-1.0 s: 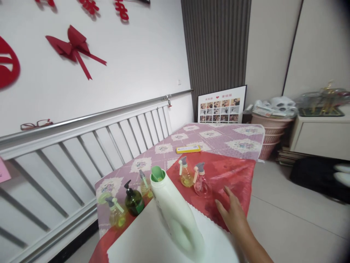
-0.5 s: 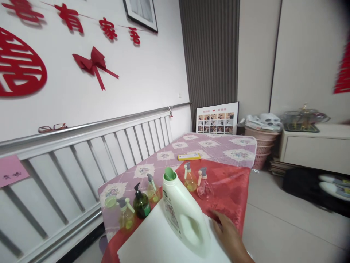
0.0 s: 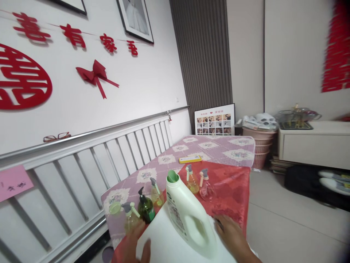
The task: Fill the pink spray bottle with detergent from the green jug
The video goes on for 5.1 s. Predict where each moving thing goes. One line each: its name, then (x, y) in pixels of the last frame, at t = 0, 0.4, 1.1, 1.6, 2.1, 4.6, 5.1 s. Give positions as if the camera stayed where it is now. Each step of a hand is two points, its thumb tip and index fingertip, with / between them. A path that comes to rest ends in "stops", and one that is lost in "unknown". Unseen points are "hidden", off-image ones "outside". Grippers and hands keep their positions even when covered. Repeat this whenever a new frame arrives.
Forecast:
yellow-green spray bottle with grey nozzle: (157, 196) (157, 196) (159, 197) (151, 193) (168, 258) outside outside
left hand: (144, 228)/(143, 215) (156, 182)/(153, 173) (153, 182)/(155, 182) (140, 182)/(144, 179) (153, 234)/(160, 233) outside/(159, 254) outside/(159, 254)
right hand: (218, 222)/(213, 219) (218, 223)/(213, 221) (219, 224)/(214, 223) (218, 223)/(213, 222) (218, 224)/(213, 222) (164, 258)/(162, 244) (164, 259)/(162, 238)

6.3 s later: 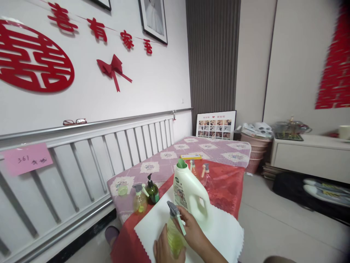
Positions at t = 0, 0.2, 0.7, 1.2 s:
right hand: (171, 219)/(169, 210) (172, 216)/(169, 206) (174, 208)/(171, 207) (171, 212)/(171, 202)

